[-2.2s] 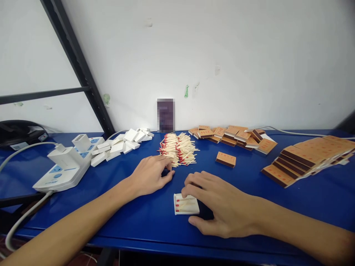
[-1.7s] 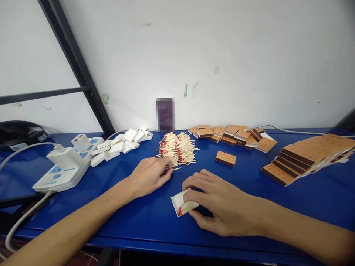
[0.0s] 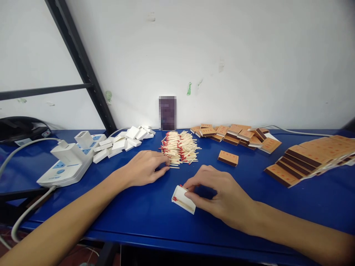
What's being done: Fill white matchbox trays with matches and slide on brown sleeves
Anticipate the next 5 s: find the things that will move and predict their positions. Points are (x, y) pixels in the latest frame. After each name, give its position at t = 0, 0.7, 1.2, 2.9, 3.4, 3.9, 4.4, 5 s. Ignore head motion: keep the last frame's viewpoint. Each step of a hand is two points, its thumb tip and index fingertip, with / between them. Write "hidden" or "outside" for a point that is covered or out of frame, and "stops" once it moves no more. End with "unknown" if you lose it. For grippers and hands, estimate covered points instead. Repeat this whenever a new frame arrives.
white matchbox tray: (184, 199) (187, 189) stops
red-tipped match: (174, 167) (187, 183) (187, 188) hidden hidden hidden hidden hidden
red-tipped match: hidden hidden hidden hidden (190, 161) (191, 172) stops
red-tipped match: hidden hidden hidden hidden hidden (173, 165) (176, 166) (187, 187)
left hand: (168, 167)/(167, 168) (180, 177)/(176, 181) (168, 165)/(167, 168) (181, 176)/(186, 181) (166, 164)/(164, 164) (169, 165)/(170, 165) (172, 164)/(170, 165) (187, 187)/(185, 187)
right hand: (187, 191)/(186, 191) (197, 191)/(197, 182) (202, 172)/(196, 174) (200, 159)/(194, 160) (197, 158)/(198, 162) (198, 165)/(199, 170) (200, 174)/(195, 178) (197, 170)/(195, 176)

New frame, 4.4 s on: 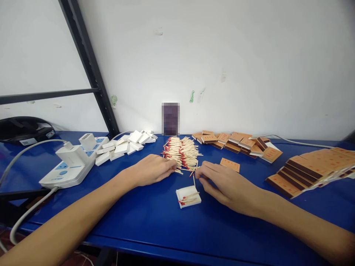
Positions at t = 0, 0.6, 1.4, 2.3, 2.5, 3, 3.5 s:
red-tipped match: (194, 180) (193, 179) (190, 195) hidden hidden hidden hidden
red-tipped match: (177, 171) (189, 193) hidden hidden hidden hidden hidden
red-tipped match: hidden hidden hidden (192, 171) (193, 171) (195, 182) (197, 181)
left hand: (174, 169)/(172, 171) (190, 193)/(187, 194) (177, 178)/(175, 179) (190, 202)/(182, 187) (188, 200)/(180, 187) (192, 200)/(183, 189) (191, 207)/(189, 189)
right hand: (202, 181)/(197, 185) (199, 177)/(197, 182) (196, 190)/(194, 188) (196, 169)/(194, 172) (198, 170)/(194, 173) (199, 184)/(199, 188) (199, 183)/(201, 189)

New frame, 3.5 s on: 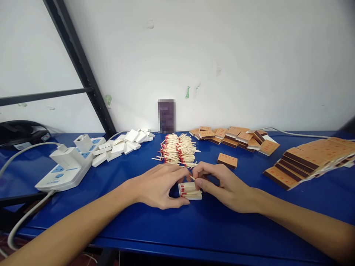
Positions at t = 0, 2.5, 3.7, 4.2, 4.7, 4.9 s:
red-tipped match: hidden (197, 175) (186, 170) (192, 165) (191, 167) (193, 165)
right hand: (195, 179)/(198, 185) (204, 173)/(207, 178) (189, 171)/(193, 174) (196, 165)/(196, 166) stops

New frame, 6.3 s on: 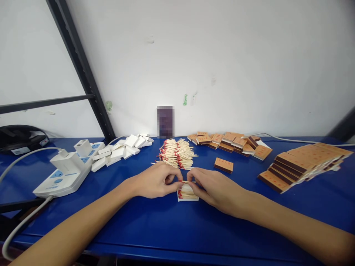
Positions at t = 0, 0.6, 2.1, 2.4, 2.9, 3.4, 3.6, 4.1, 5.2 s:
red-tipped match: hidden (189, 169) (189, 170) (184, 184) hidden hidden hidden hidden hidden
red-tipped match: hidden hidden (171, 173) (170, 174) (186, 191) hidden hidden hidden hidden
red-tipped match: hidden hidden hidden hidden hidden (187, 170) (187, 170) (187, 173) (191, 194)
left hand: (183, 186)/(179, 188) (180, 186)/(178, 189) (166, 174)/(164, 177) (165, 174)/(162, 177) (180, 191)/(178, 192) (176, 191)/(171, 191) (175, 191)/(172, 195) (172, 173)/(169, 176) (167, 171)/(168, 172)
right hand: (191, 183)/(192, 187) (195, 173)/(196, 176) (195, 171)/(197, 176) (194, 183)/(195, 187) (197, 167)/(196, 169) (194, 168)/(197, 172) (194, 168)/(197, 172) (194, 171)/(196, 176) (194, 204)/(190, 191)

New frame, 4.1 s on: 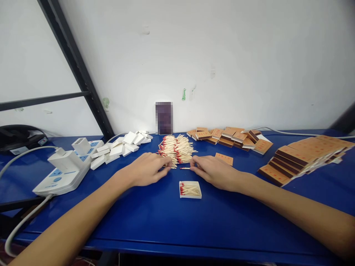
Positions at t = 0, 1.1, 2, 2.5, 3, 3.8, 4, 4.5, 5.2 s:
red-tipped match: (186, 168) (190, 189) hidden hidden hidden hidden hidden hidden hidden
red-tipped match: hidden (171, 168) (186, 182) hidden hidden hidden hidden hidden hidden
red-tipped match: hidden hidden hidden hidden hidden (163, 173) (176, 173) (181, 166) (186, 181)
left hand: (171, 169)/(168, 172) (166, 167)/(167, 168) (181, 186)/(178, 187) (187, 190)/(181, 182) (167, 176)/(163, 170) (160, 174)/(158, 176) (173, 175)/(183, 170) (183, 168)/(180, 168) (183, 183)/(182, 176)
right hand: (193, 167)/(196, 171) (193, 199)/(190, 187) (190, 198)/(198, 187) (189, 194)/(193, 184) (190, 182)/(194, 184) (191, 161)/(190, 163) (191, 161)/(191, 163) (192, 163)/(192, 164) (196, 184)/(196, 185)

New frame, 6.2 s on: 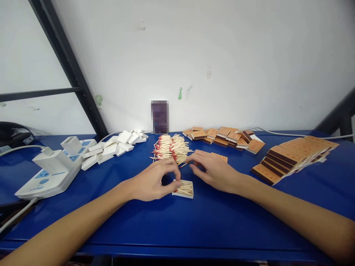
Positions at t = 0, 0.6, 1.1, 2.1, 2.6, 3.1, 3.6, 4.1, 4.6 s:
red-tipped match: (184, 165) (184, 165) (184, 165) (185, 171) (184, 179) stops
left hand: (180, 183)/(178, 185) (167, 172)/(180, 167) (167, 172)/(181, 169) (175, 181)/(175, 175) (177, 195)/(182, 179) (178, 194)/(180, 181) (181, 195)/(183, 180) (180, 195)/(183, 181) (181, 196)/(187, 182)
right hand: (191, 166)/(187, 167) (190, 166)/(184, 166) (190, 166)/(184, 165) (190, 171)/(194, 176) (186, 182)/(189, 183) (186, 180)/(191, 183) (188, 179)/(192, 182) (188, 180)/(187, 180) (188, 173)/(187, 177)

